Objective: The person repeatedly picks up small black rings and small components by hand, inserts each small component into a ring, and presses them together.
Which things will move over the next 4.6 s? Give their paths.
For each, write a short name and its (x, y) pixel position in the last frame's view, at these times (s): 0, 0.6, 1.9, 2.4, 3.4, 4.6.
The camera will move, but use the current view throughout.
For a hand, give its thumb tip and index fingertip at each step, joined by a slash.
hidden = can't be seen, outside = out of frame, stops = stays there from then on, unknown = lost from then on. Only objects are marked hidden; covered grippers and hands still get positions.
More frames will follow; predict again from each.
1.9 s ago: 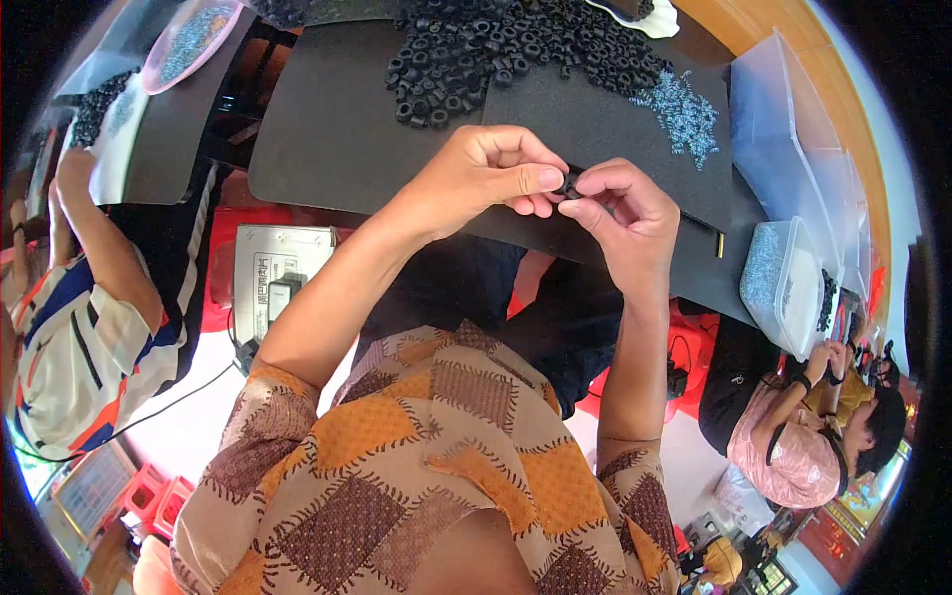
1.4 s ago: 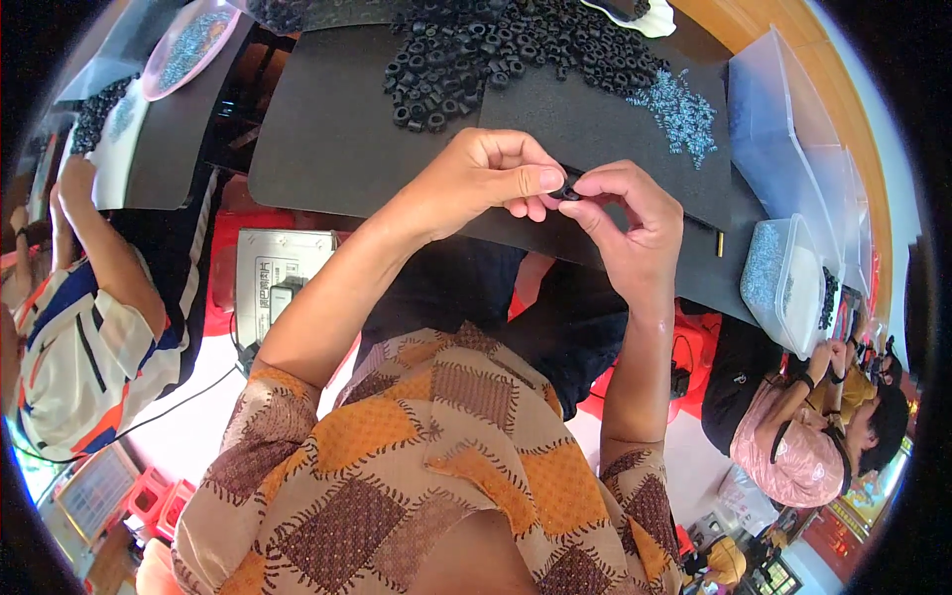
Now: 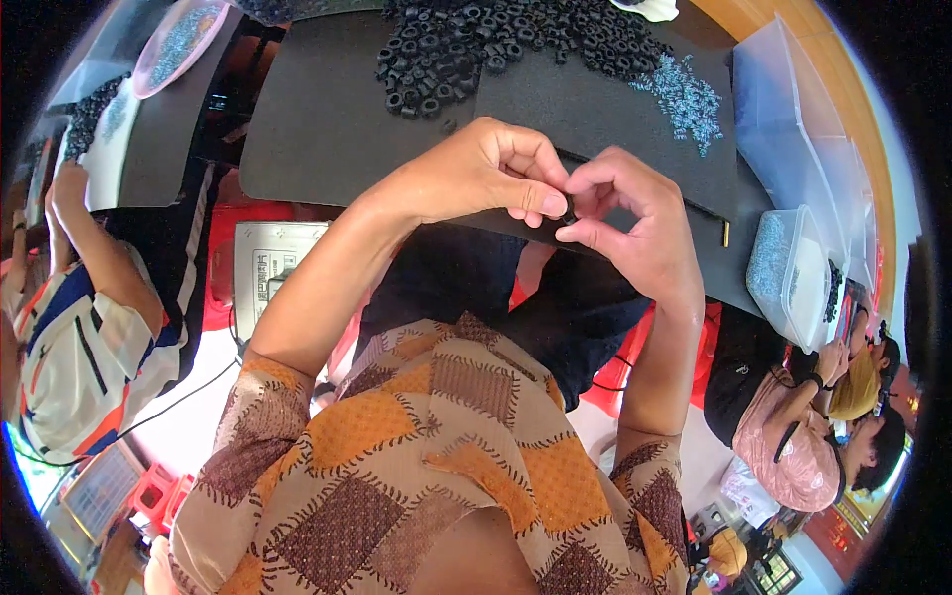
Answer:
black ring: (567, 213) (563, 224) (574, 234) (563, 226) (538, 222) hidden
left hand: (564, 207)/(565, 191) (566, 235)/(583, 179) (559, 253)/(590, 195) (547, 271)/(583, 192) (542, 231)/(554, 201) (546, 227)/(551, 208)
right hand: (563, 230)/(573, 194) (559, 248)/(563, 211) (543, 263)/(560, 217) (537, 251)/(555, 213) (546, 232)/(557, 218) (550, 222)/(566, 222)

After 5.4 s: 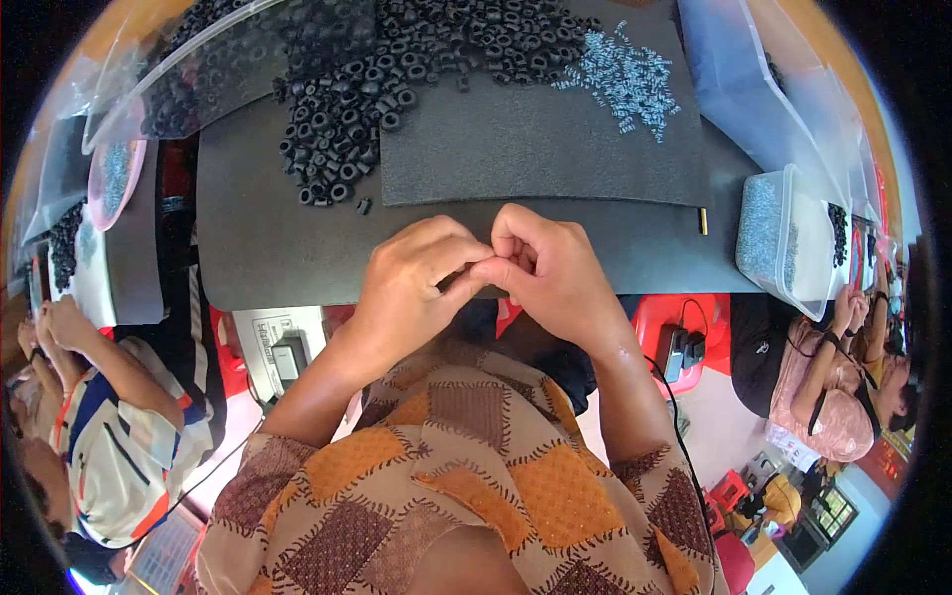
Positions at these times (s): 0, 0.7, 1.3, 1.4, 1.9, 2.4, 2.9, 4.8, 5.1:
left hand: (485, 275)/(482, 259) (495, 272)/(482, 261) (500, 270)/(481, 261) (498, 267)/(483, 258) (519, 270)/(502, 255) (485, 239)/(481, 236) (499, 202)/(484, 201) (534, 88)/(532, 56) (532, 81)/(532, 58)
right hand: (480, 266)/(519, 260) (487, 264)/(521, 253) (495, 264)/(526, 252) (496, 261)/(528, 251) (502, 263)/(534, 256) (699, 119)/(701, 105) (722, 80)/(726, 75) (624, 148)/(644, 101) (630, 150)/(645, 110)

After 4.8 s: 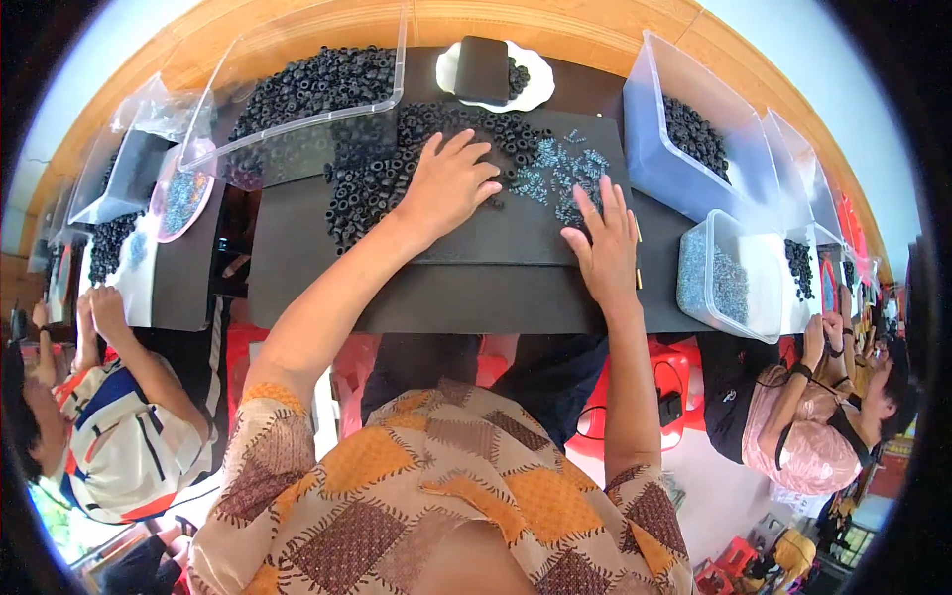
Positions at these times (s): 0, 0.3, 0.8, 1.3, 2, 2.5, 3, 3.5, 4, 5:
black ring: hidden hidden hidden hidden (475, 222) (485, 242) (491, 242) (490, 259) (475, 240) (489, 246)
small black plug: hidden hidden hidden hidden hidden (497, 208) (497, 208) (497, 208) (497, 208) (514, 250)
left hand: (495, 191)/(495, 166) (493, 186)/(494, 167) (503, 171)/(508, 157) (516, 175)/(522, 163) (464, 225)/(477, 206) (484, 255)/(485, 226) (485, 255)/(491, 230) (489, 270)/(491, 250) (470, 256)/(474, 235) (484, 256)/(491, 235)
right hand: (563, 231)/(577, 192) (569, 232)/(580, 199) (555, 185)/(562, 180) (566, 186)/(571, 183) (563, 199)/(566, 192) (510, 252)/(513, 242) (505, 255)/(505, 244) (505, 263)/(508, 257) (513, 215)/(514, 204) (526, 248)/(530, 239)

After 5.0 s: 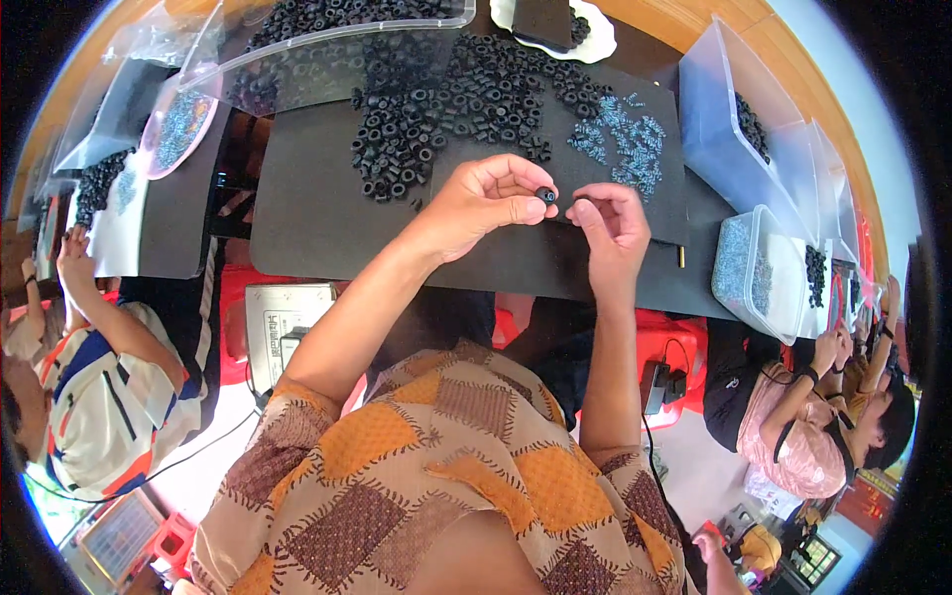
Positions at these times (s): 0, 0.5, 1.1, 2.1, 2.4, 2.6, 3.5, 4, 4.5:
black ring: (546, 196) (546, 196) (518, 221) (518, 230) (519, 229) (514, 225) (508, 224) (515, 230) (514, 235)
small black plug: (573, 205) (574, 184) hidden (575, 184) (578, 187) (577, 185) (542, 225) (534, 237) (524, 237)
left hand: (540, 207)/(548, 186) (539, 213)/(549, 190) (512, 233)/(516, 212) (511, 239)/(519, 219) (512, 239)/(519, 221) (507, 235)/(516, 216) (502, 235)/(507, 214) (506, 241)/(512, 219) (508, 246)/(514, 223)
right hand: (579, 205)/(586, 196) (581, 180)/(580, 171) unknown

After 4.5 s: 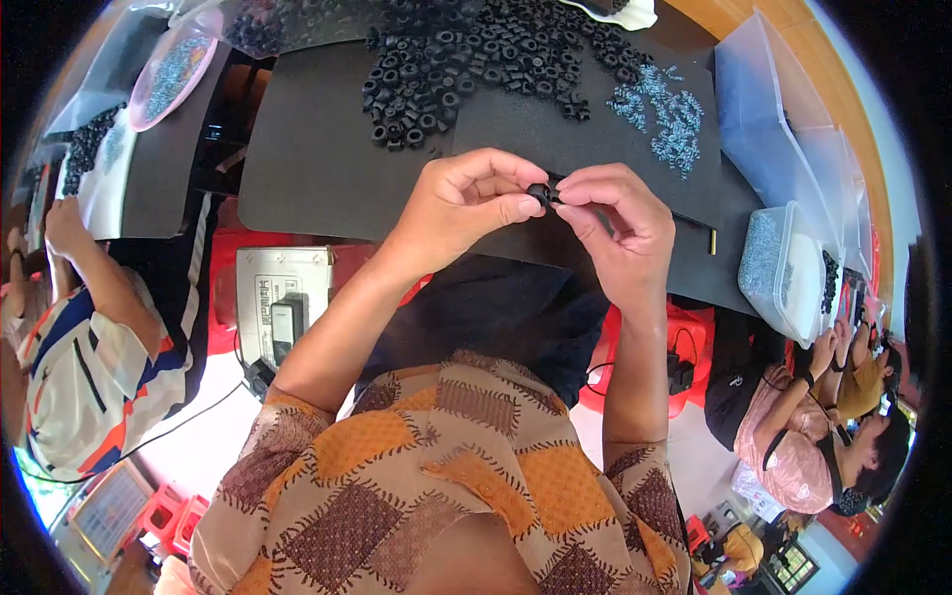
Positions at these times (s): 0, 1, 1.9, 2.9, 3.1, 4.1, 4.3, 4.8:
black ring: (538, 195) (539, 196) (542, 214) (539, 250) (537, 254) (529, 266) (528, 267) (517, 238)
small black plug: (555, 195) (555, 193) (557, 218) hidden hidden hidden hidden hidden
left hand: (531, 206)/(538, 181) (531, 204)/(538, 183) (536, 224)/(541, 204) (538, 271)/(558, 203) (537, 275)/(557, 209) (521, 284)/(553, 211) (521, 282)/(551, 208) (514, 252)/(542, 190)
right hand: (563, 208)/(567, 195) (564, 204)/(570, 190) (552, 232)/(562, 212) (539, 280)/(533, 239) (535, 283)/(531, 242) (515, 302)/(517, 252) (512, 301)/(513, 255) (518, 264)/(510, 223)

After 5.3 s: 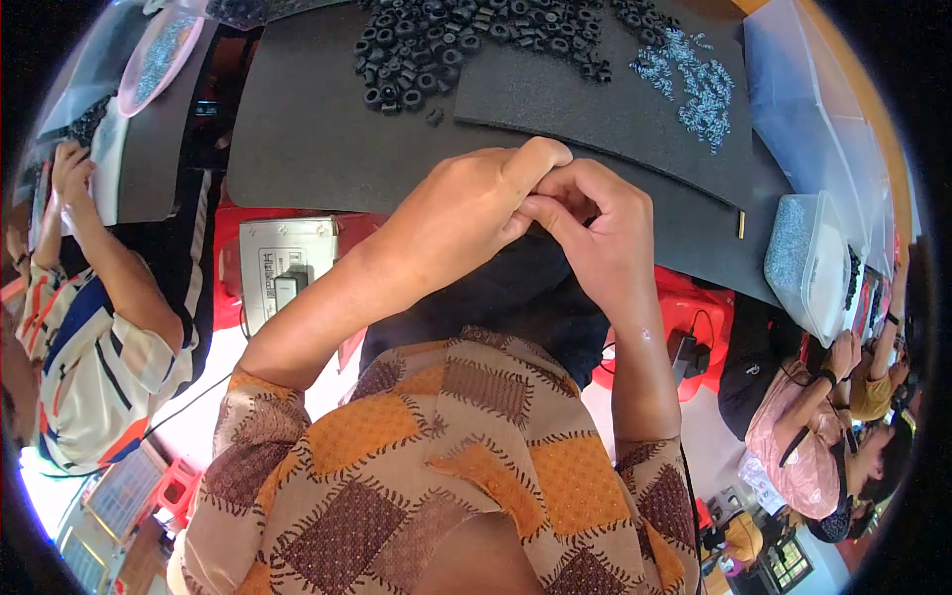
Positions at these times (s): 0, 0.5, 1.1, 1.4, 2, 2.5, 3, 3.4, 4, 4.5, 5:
black ring: hidden hidden hidden hidden hidden (544, 151) (546, 163) (541, 174) hidden hidden hidden
black ring: hidden hidden hidden hidden (605, 75) (605, 75) (605, 75) (605, 75) (605, 75) (604, 79) (558, 150)
left hand: (530, 210)/(564, 158) (534, 212)/(524, 194) (532, 205)/(528, 191) (531, 205)/(527, 192) (531, 202)/(531, 184) (523, 146)/(534, 133) (527, 157)/(540, 125) (525, 164)/(537, 120) (532, 164)/(550, 127) (530, 165)/(548, 132) (547, 160)/(556, 127)
right hand: (530, 205)/(544, 197) (531, 205)/(549, 205) (535, 196)/(558, 200) (534, 200)/(556, 196) (542, 194)/(551, 187) (536, 171)/(548, 135) (547, 180)/(544, 142) (537, 188)/(539, 156) (831, 102)/(854, 95) (601, 95)/(605, 81) (562, 162)/(573, 146)

